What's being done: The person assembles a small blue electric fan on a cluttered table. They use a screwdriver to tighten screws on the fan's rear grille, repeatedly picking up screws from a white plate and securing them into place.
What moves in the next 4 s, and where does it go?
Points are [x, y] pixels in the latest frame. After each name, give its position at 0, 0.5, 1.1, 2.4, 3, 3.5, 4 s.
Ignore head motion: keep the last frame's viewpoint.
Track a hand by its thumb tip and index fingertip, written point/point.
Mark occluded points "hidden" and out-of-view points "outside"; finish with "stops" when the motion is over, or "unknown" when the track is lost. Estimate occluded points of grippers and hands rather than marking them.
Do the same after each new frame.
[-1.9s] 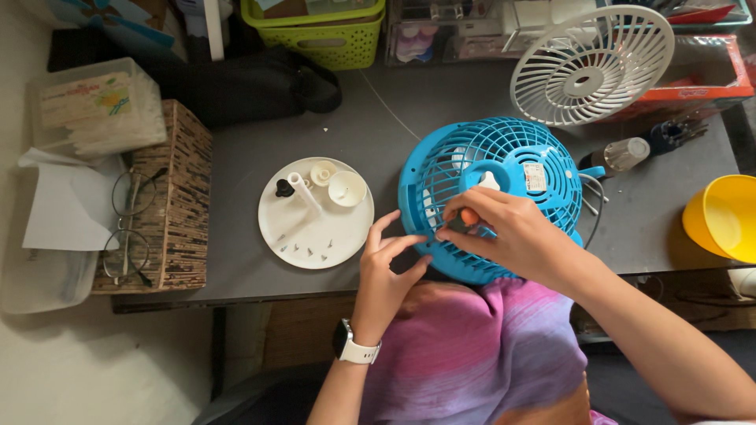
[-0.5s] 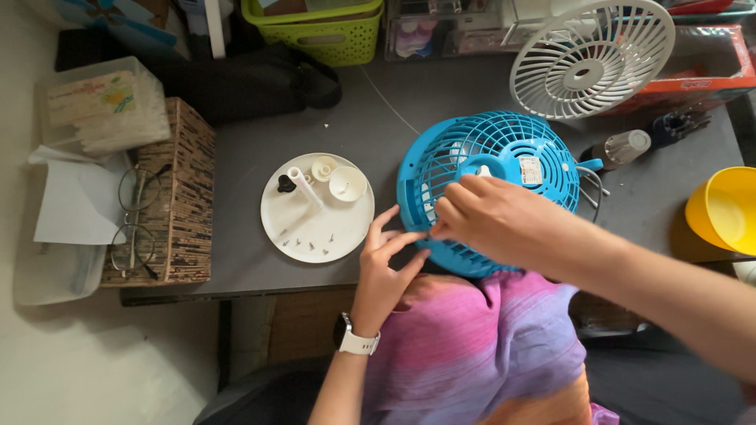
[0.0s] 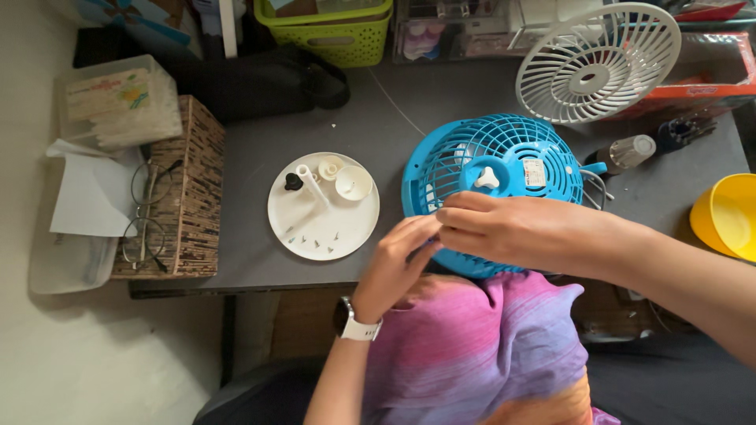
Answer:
left hand: [442, 245]/[441, 220] [429, 244]/[427, 227] [428, 252]/[432, 228] [434, 242]/[434, 222] stops
right hand: [484, 254]/[448, 231] [428, 237]/[458, 224] [476, 263]/[435, 240] [450, 237]/[447, 218] [472, 269]/[436, 258] [487, 263]/[435, 246] [460, 258]/[433, 222]

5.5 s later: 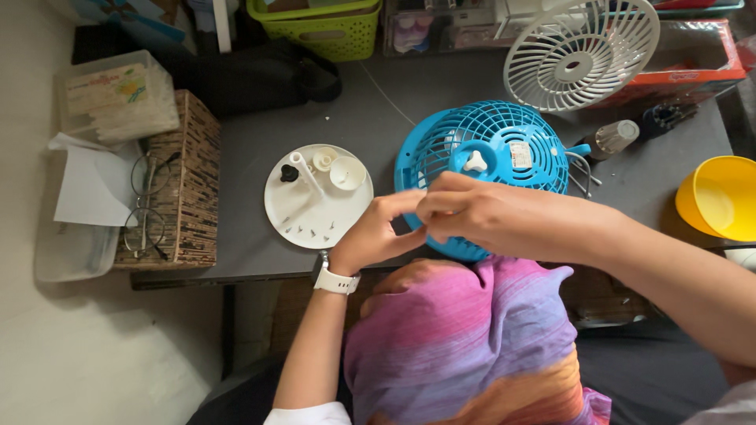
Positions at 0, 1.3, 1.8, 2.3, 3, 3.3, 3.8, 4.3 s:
blue fan body with rear grille: [482, 181] [482, 181] [482, 181] [482, 181] [482, 181] [482, 181] [478, 170] [469, 163]
left hand: [429, 232]/[438, 207] [434, 225]/[440, 202] [434, 224]/[437, 205] [443, 226]/[440, 203] [440, 218]/[437, 195] [433, 218]/[427, 198] [428, 225]/[425, 220] [423, 223]/[422, 214]
right hand: [473, 245]/[449, 236] [462, 223]/[438, 208] [463, 227]/[440, 211] [441, 220]/[442, 202] [454, 224]/[449, 210] [453, 235]/[441, 227] [459, 217]/[433, 203] [458, 221]/[435, 193]

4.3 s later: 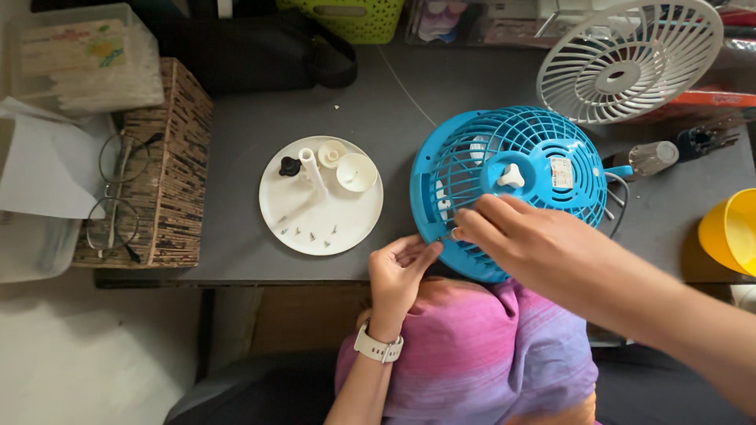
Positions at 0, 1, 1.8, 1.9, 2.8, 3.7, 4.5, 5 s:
right hand: [489, 258]/[464, 222] [487, 235]/[493, 226] [481, 231]/[479, 222] [475, 227]/[476, 221] [491, 241]/[482, 230] [484, 237]/[487, 227] [479, 235]/[481, 225] [485, 231]/[485, 221]

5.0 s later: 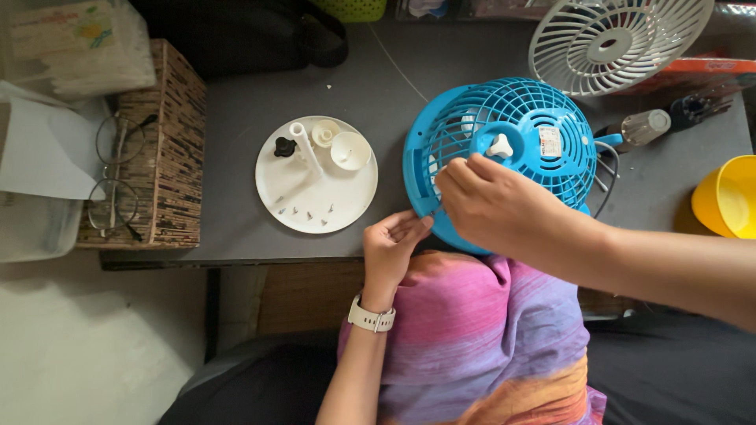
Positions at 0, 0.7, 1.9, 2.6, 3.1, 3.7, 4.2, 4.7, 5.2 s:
blue fan body with rear grille: [500, 166] [500, 167] [510, 173] [531, 163] [528, 165] stops
orange and black screwdriver: hidden [452, 205] [582, 164] [487, 109] [476, 116] [466, 121] [465, 131] hidden hidden
left hand: [428, 221]/[426, 210] [426, 221]/[426, 211] [418, 217]/[423, 208] [438, 160]/[433, 129] [439, 163]/[438, 143] [440, 161]/[442, 146] [439, 165]/[442, 147] [461, 147]/[466, 115] [475, 141]/[469, 119]
right hand: [474, 202]/[473, 191] [480, 203]/[475, 196] [600, 177]/[587, 158] [502, 126]/[492, 83] [483, 139]/[473, 100] [471, 143]/[462, 116] [482, 134]/[465, 121] [512, 142]/[468, 127] [508, 140]/[488, 116]

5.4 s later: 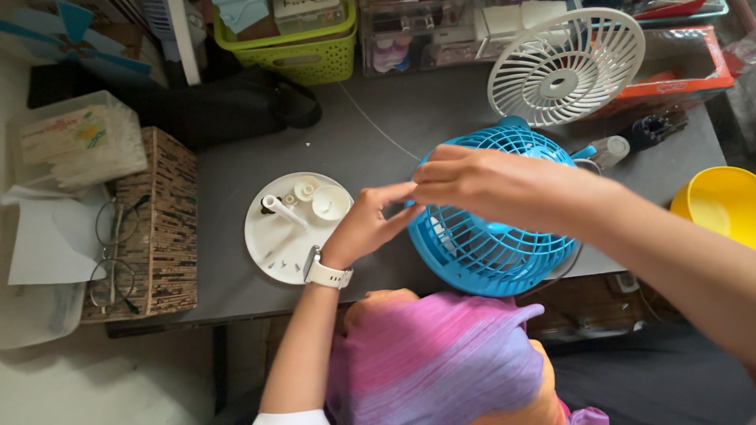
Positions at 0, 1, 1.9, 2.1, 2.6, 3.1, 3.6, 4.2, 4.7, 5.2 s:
left hand: [425, 209]/[425, 193] [419, 204]/[406, 186] [422, 204]/[413, 183] [411, 203]/[415, 176] [421, 203]/[415, 173] [429, 206]/[408, 184] [429, 206]/[418, 181] [424, 208]/[414, 186] [428, 208]/[420, 189] [417, 203]/[421, 181]
right hand: [464, 213]/[413, 192] [411, 206]/[404, 169] [438, 195]/[408, 175] [446, 201]/[396, 187] [428, 202]/[409, 183] [417, 192]/[429, 177] [412, 202]/[413, 172] [421, 193]/[445, 173] [410, 209]/[413, 185] [429, 211]/[412, 201]

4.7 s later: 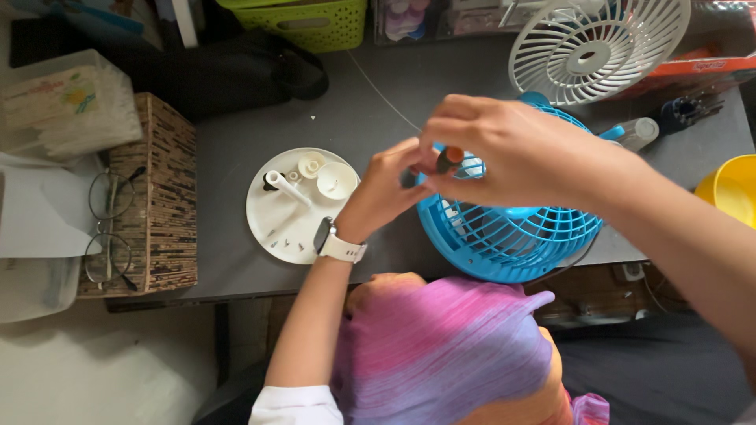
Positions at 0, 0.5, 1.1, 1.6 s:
orange and black screwdriver: [448, 158] [453, 164] [442, 162] [460, 139]
left hand: [448, 186]/[441, 165] [437, 180]/[442, 156] [443, 178]/[433, 159] [421, 190]/[414, 188]
right hand: [435, 187]/[439, 160] [457, 190]/[438, 177] [437, 187]/[423, 168] [457, 139]/[456, 118]

